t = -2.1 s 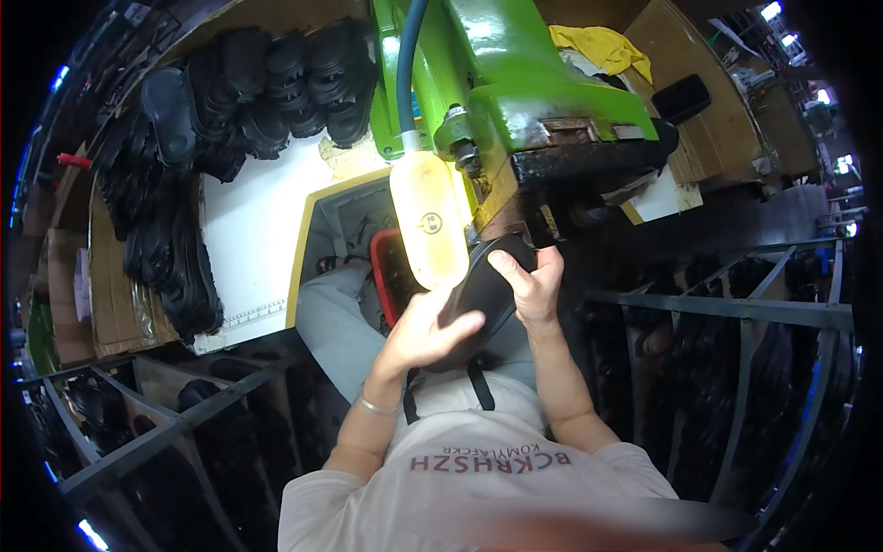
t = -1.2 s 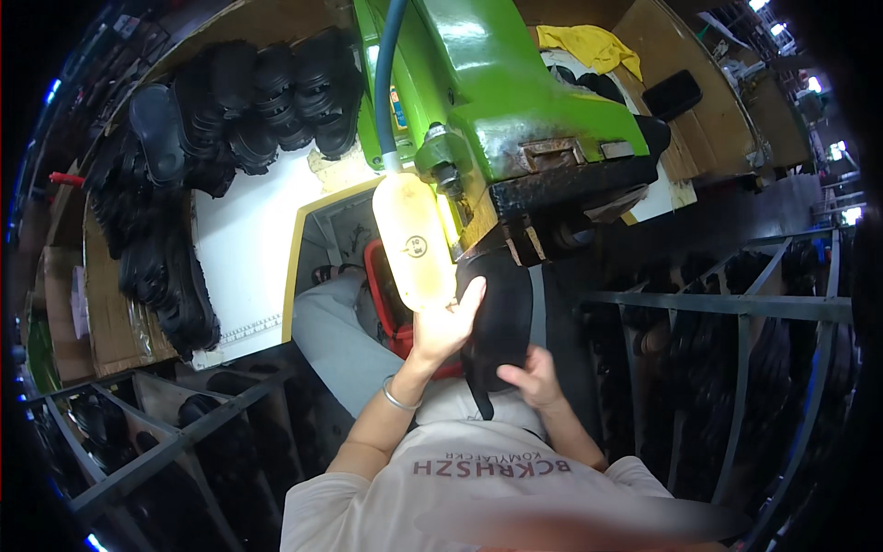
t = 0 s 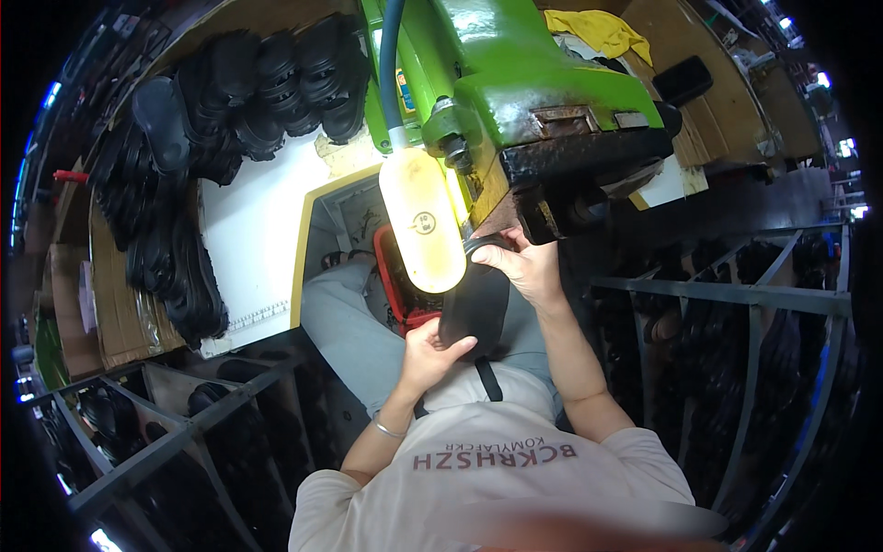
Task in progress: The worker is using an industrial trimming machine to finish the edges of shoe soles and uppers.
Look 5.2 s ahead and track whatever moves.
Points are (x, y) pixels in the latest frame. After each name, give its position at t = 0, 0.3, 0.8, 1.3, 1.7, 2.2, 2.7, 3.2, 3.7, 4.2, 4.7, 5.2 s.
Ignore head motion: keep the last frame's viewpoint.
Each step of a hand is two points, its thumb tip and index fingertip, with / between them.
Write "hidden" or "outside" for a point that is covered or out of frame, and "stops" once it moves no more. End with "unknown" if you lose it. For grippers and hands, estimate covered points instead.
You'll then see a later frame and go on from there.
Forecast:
black rubber shoe sole: (476, 301) (502, 275) (519, 270) (447, 292) (488, 290) (591, 92) (562, 78) hidden hidden hidden hidden hidden
black rubber shoe sole: (236, 63) (236, 63) (236, 63) (236, 63) (236, 63) (236, 63) (233, 67) (230, 70) (339, 245) (501, 294) (532, 282) (495, 264)
left hand: (466, 339)/(459, 327) (450, 281)/(427, 271) (457, 263)/(433, 241) (413, 326)/(403, 319) (482, 324)/(477, 310) (411, 261)/(413, 263) (400, 256)/(399, 257) (251, 83)/(222, 82) (317, 303)/(297, 277) (497, 267)/(481, 275) (483, 266)/(480, 263) (439, 272)/(433, 251)
right hand: (477, 255)/(483, 225) (568, 260)/(569, 249) (588, 255)/(590, 251) (483, 255)/(499, 241) (507, 257)/(528, 225) (599, 138)/(590, 126) (612, 106)/(597, 104) (556, 192)/(553, 194) (447, 293)/(474, 240) (494, 338)/(491, 320) (576, 311)/(585, 280) (575, 219)/(583, 194)

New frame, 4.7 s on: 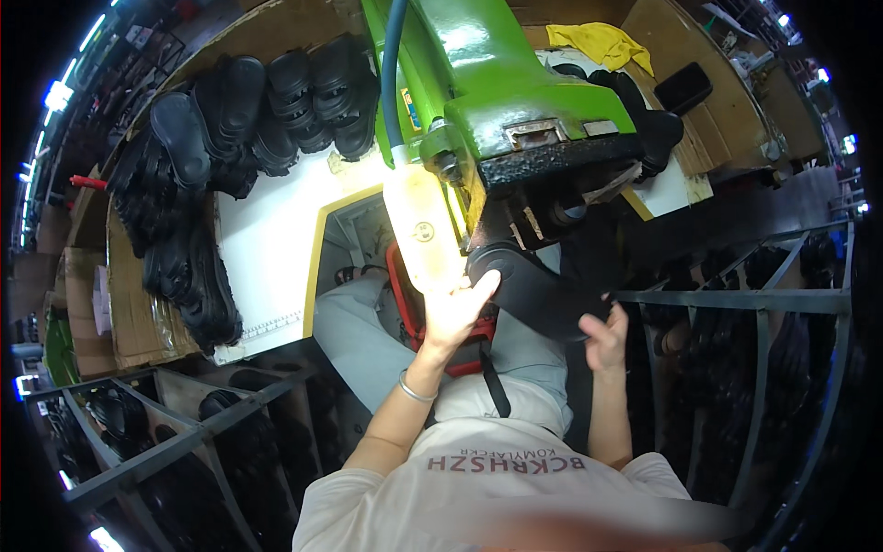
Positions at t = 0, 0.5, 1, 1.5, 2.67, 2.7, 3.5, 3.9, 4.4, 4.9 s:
black rubber shoe sole: (538, 293) (500, 273) (463, 303) (520, 309) (518, 302) (519, 301) (504, 280) (458, 295) (474, 287) (507, 308)
left hand: (491, 277)/(488, 274) (448, 282)/(442, 262) (432, 343)/(429, 324) (492, 272)/(487, 271) (511, 263)/(499, 262) (511, 258)/(501, 265) (457, 289)/(447, 266) (403, 324)/(390, 320) (430, 309)/(423, 301) (517, 266)/(511, 270)
right hand: (583, 321)/(591, 290) (578, 229)/(586, 206) (491, 265)/(501, 224) (535, 365)/(534, 340) (519, 352)/(512, 333) (520, 355)/(513, 335) (572, 240)/(571, 226) (493, 272)/(493, 243) (525, 277)/(529, 260) (495, 362)/(490, 357)

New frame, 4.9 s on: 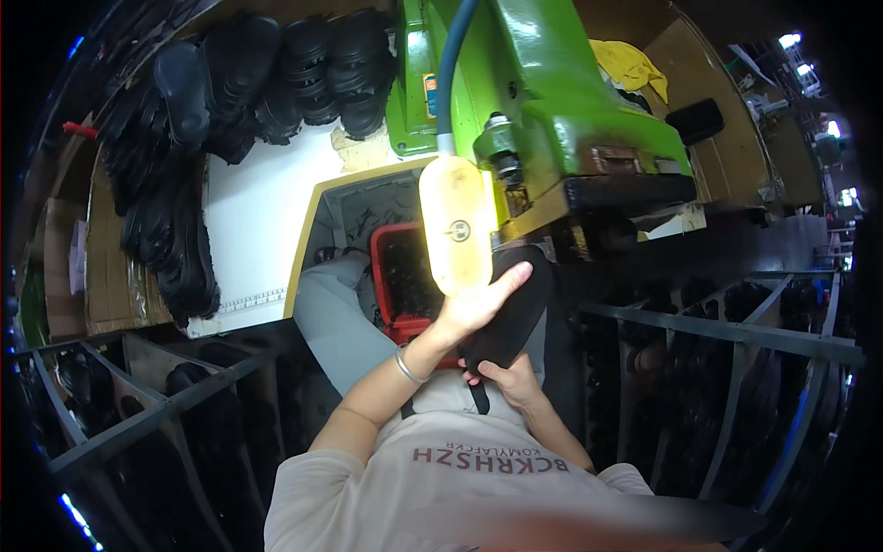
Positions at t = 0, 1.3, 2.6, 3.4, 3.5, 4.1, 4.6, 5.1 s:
black rubber shoe sole: (508, 310) (672, 197) (676, 208) stops
black rubber shoe sole: (183, 92) (183, 92) (253, 239) (508, 312) (522, 309) (491, 277) (528, 264) (453, 293)
left hand: (518, 268)/(510, 271) (319, 137)/(314, 127) (213, 240)/(180, 241) (499, 277)/(500, 275) (497, 279)/(498, 276) (432, 270)/(432, 252) (484, 279)/(478, 255) (393, 299)/(393, 285)
right hand: (480, 362)/(475, 356) (665, 225)/(675, 229) (522, 286)/(529, 263) (506, 370)/(506, 335) (538, 364)/(540, 327) (559, 255)/(566, 226) (597, 235)/(607, 212) (514, 265)/(524, 236)

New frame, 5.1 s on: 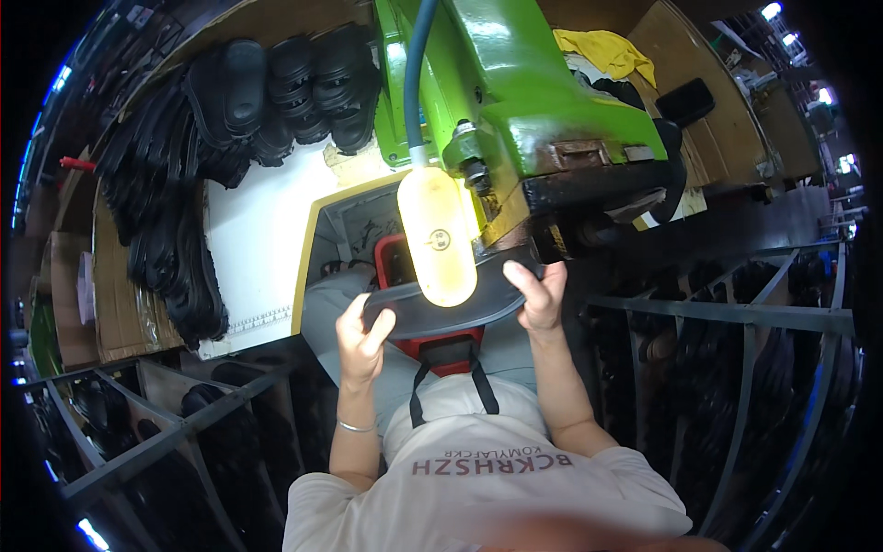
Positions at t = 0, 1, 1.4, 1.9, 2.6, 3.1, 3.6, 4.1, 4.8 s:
black rubber shoe sole: (453, 301) (538, 295) (525, 306) (521, 306) (535, 299) (532, 288) (463, 299) (485, 311) (536, 287)
left hand: (394, 311)/(393, 297) (495, 285)/(492, 275) (492, 269)/(493, 266) (505, 263)/(495, 268) (499, 269)/(493, 264) (472, 288)/(459, 270) (400, 301)/(391, 283) (483, 308)/(477, 291) (487, 287)/(473, 268)
right hand: (510, 268)/(518, 237) (579, 328)/(577, 308) (533, 349)/(535, 326) (515, 350)/(515, 329) (537, 334)/(535, 317) (600, 278)/(598, 265) (526, 262)/(527, 235) (495, 276)/(506, 248) (597, 267)/(607, 251)

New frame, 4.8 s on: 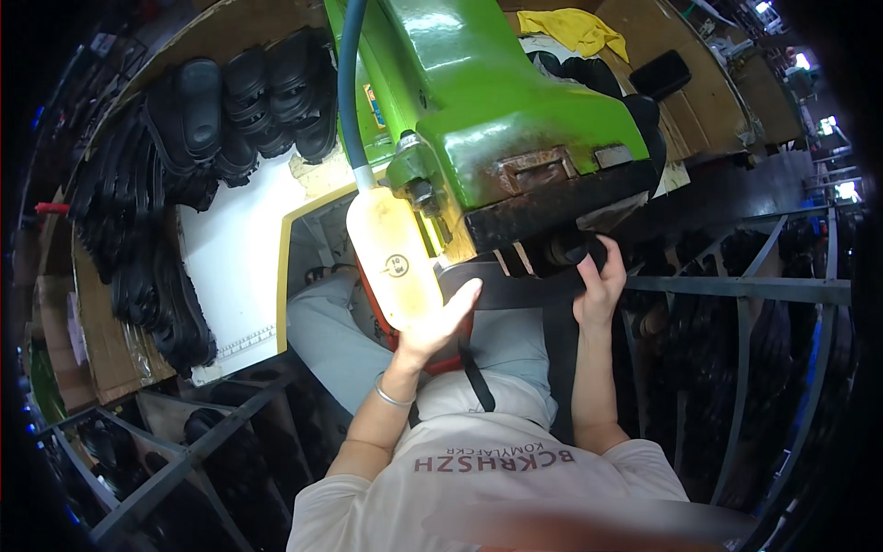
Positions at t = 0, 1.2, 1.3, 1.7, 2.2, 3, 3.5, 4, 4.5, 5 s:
black rubber shoe sole: (513, 284) (464, 295) (485, 281) (466, 284) (564, 262) (579, 264) (582, 261) (548, 249) (459, 300) (560, 232)
left hand: (464, 288)/(448, 270) (411, 313)/(407, 296) (435, 301)/(423, 282) (422, 291)/(398, 271) (499, 295)/(484, 280) (498, 272)/(499, 277) (481, 278)/(481, 279) (482, 281)/(465, 272) (406, 309)/(394, 294) (486, 300)/(477, 291)
right hand: (577, 255)/(586, 236) (527, 261)/(524, 249) (551, 246)/(549, 235) (538, 224)/(539, 210) (522, 282)/(538, 253) (537, 298)/(553, 264) (547, 291)/(560, 257) (550, 259)/(556, 233) (492, 283)/(497, 263) (534, 268)/(541, 240)

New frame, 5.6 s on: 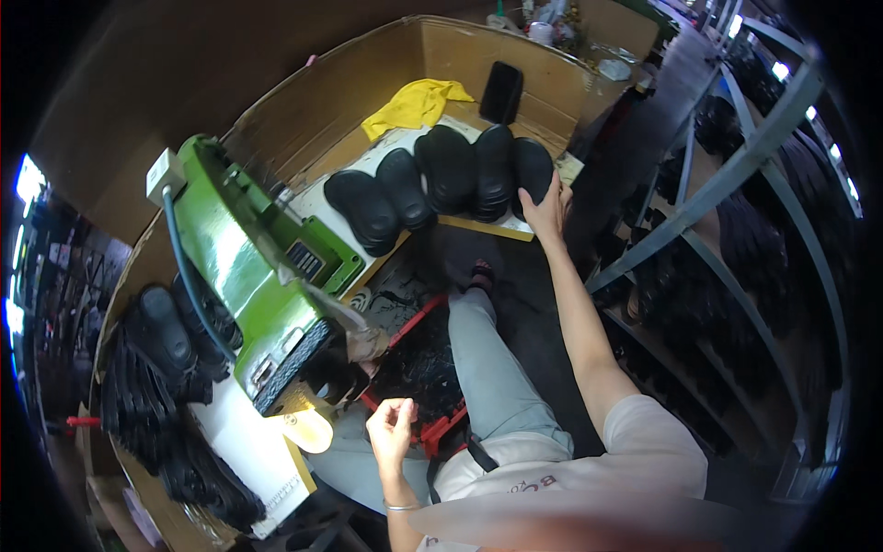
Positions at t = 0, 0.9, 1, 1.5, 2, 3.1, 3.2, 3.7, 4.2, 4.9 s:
black rubber shoe sole: (166, 326) (169, 340) (204, 381) (374, 426) (424, 404) (383, 400) (368, 418) (411, 413) (435, 383) (372, 425)
left hand: (409, 399)/(409, 402) (205, 357)/(194, 364) (236, 403)/(229, 412) (353, 444)/(326, 409) (418, 367)/(416, 373) (367, 419)/(361, 405) (357, 436)/(356, 426) (416, 380)/(410, 374) (411, 388)/(396, 381) (381, 446)/(372, 448)
right hand: (527, 193)/(557, 174) (540, 222)/(555, 200) (488, 294)/(486, 277) (443, 398)/(428, 372) (464, 433)/(455, 413) (445, 325)/(441, 303) (421, 353)/(415, 335) (423, 382)/(426, 354) (502, 358)/(502, 339) (391, 388)/(386, 343)

